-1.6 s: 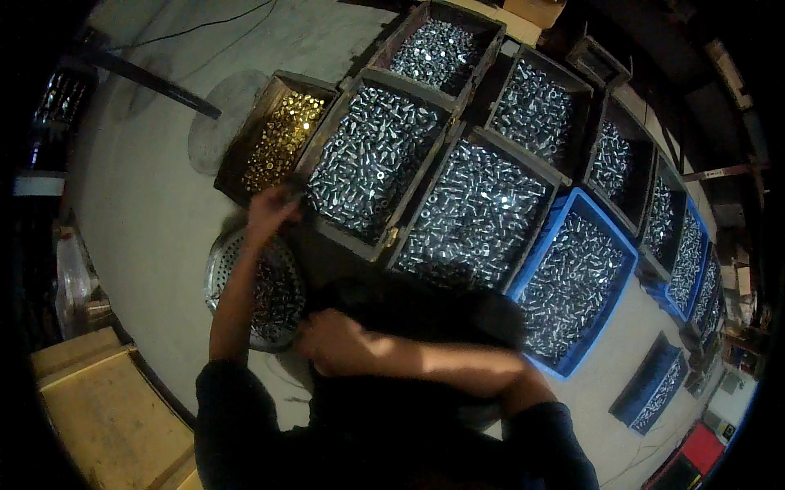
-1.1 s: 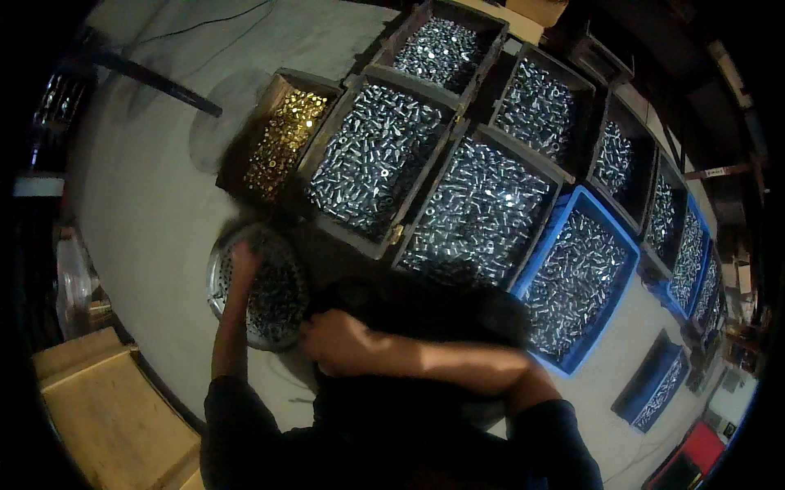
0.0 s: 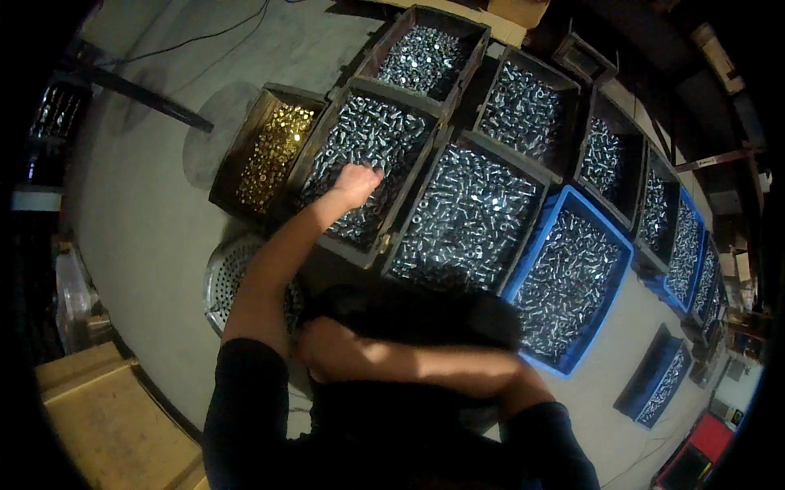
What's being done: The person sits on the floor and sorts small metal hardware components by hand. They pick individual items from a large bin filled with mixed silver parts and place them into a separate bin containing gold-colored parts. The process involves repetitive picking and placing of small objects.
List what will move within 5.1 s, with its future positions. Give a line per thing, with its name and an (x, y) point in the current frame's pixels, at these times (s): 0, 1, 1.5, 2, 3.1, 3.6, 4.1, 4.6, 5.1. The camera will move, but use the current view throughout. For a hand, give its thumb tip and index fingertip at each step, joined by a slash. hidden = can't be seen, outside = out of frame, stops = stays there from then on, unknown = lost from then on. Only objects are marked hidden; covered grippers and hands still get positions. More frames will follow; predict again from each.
small silver metal parts: hidden (354, 168) hidden hidden hidden (402, 145) (237, 268) hidden hidden
left hand: (364, 186)/(374, 174) (349, 174)/(358, 164) (352, 189)/(353, 185) (346, 185)/(349, 183) (390, 149)/(397, 123) (406, 155)/(406, 144) (253, 264)/(251, 259) (346, 169)/(343, 150) (370, 164)/(374, 153)
right hand: (307, 362)/(314, 359) (314, 361)/(313, 357) (315, 362)/(317, 357) (326, 363)/(316, 358) (316, 362)/(316, 357) stops

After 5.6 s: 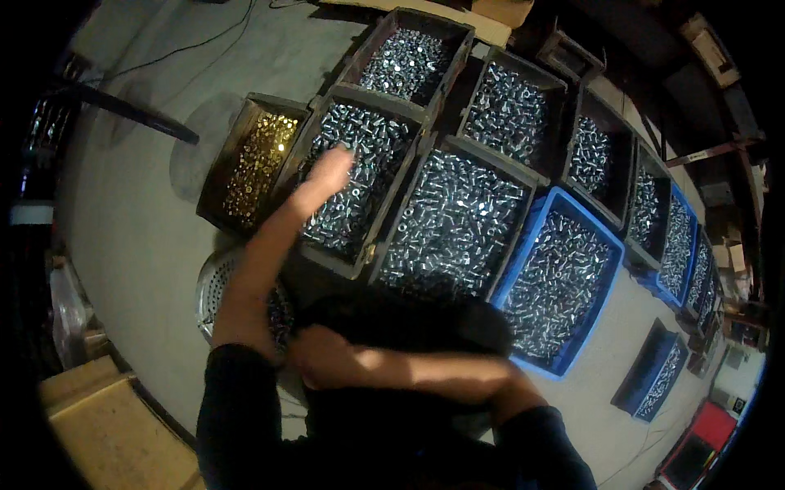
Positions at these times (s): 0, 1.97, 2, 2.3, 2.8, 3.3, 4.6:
small silver metal parts: hidden hidden hidden hidden hidden (402, 148) (290, 208)
left hand: (346, 166)/(350, 161) (247, 292)/(247, 286) (245, 298)/(245, 293) (257, 230)/(256, 220) (400, 159)/(407, 144) (402, 160)/(406, 146) (293, 214)/(288, 214)

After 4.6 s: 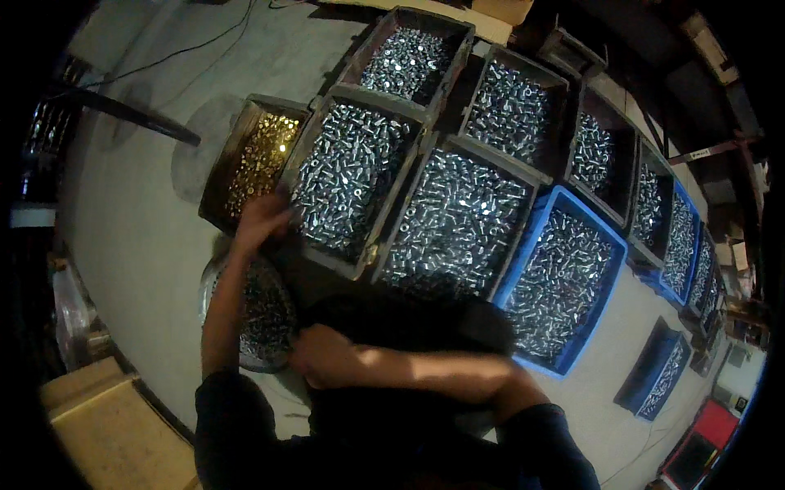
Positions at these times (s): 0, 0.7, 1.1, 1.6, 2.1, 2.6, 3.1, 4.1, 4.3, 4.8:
left hand: (290, 216)/(285, 217) (372, 182)/(374, 162) (380, 184)/(389, 171) (384, 180)/(389, 176) (360, 180)/(362, 170) (252, 284)/(251, 276) (379, 190)/(381, 172) (365, 204)/(370, 191) (356, 204)/(361, 191) (251, 306)/(249, 297)

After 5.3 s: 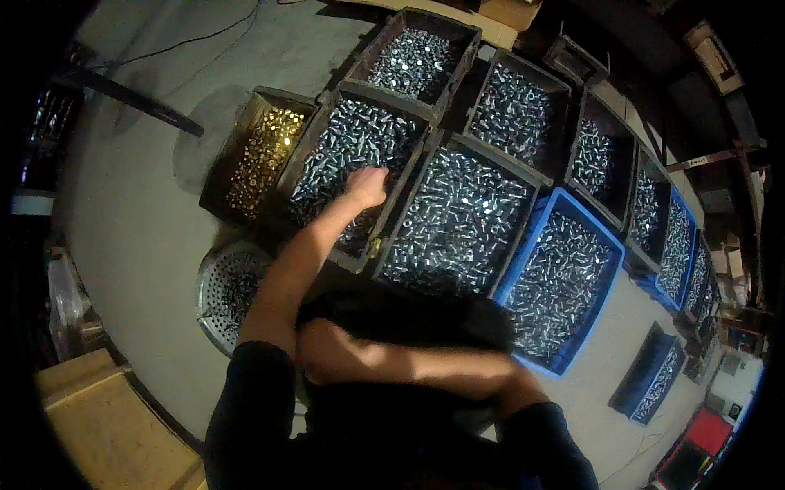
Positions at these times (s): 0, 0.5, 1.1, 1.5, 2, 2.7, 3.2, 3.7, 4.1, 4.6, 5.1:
small silver metal parts: hidden (378, 187) (285, 213) hidden hidden hidden hidden hidden hidden hidden hidden
left hand: (380, 187)/(381, 171) (375, 192)/(383, 184) (291, 223)/(286, 209) (248, 280)/(247, 266) (383, 194)/(386, 183) (250, 298)/(246, 284) (372, 210)/(382, 193) (331, 203)/(331, 197) (252, 304)/(250, 290) (353, 130)/(359, 107) (349, 128)/(351, 117)

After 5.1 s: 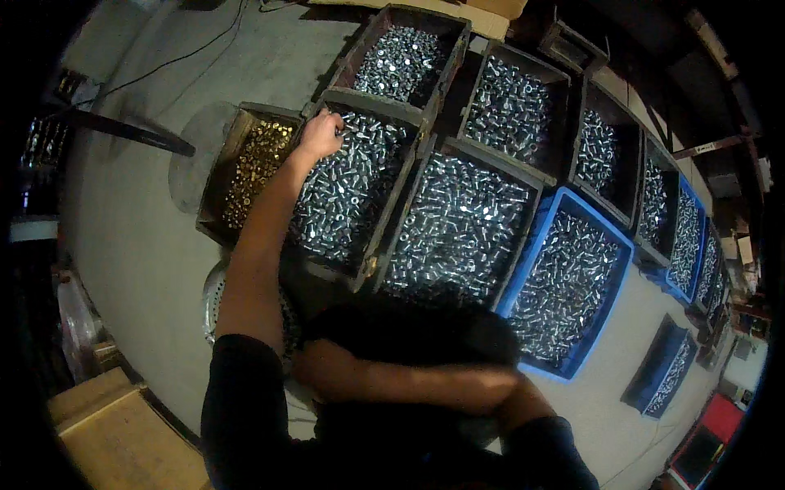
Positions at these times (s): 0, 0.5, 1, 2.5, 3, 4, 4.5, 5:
small silver metal parts: (339, 131) (286, 192) (240, 258) hidden hidden hidden hidden hidden
left hand: (337, 138)/(338, 127) (343, 137)/(343, 130) (256, 256)/(248, 244) (317, 145)/(320, 143) (271, 184)/(267, 175) (327, 180)/(327, 173) (259, 248)/(256, 235) (270, 246)/(263, 228)

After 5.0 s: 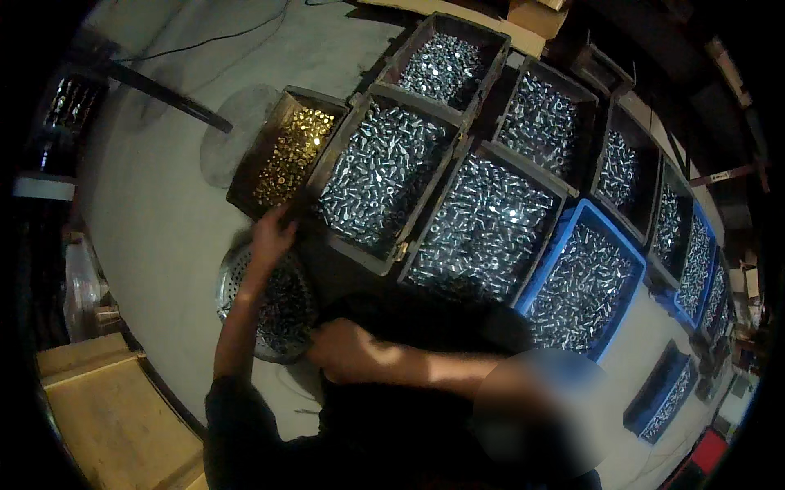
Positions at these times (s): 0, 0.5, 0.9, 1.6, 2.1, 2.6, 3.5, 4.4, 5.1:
left hand: (298, 227)/(294, 209) (356, 186)/(361, 175) (293, 214)/(290, 206) (384, 177)/(374, 163) (377, 185)/(378, 179) (387, 187)/(387, 184) (385, 201)/(382, 195) (271, 274)/(266, 271) (412, 175)/(423, 153)

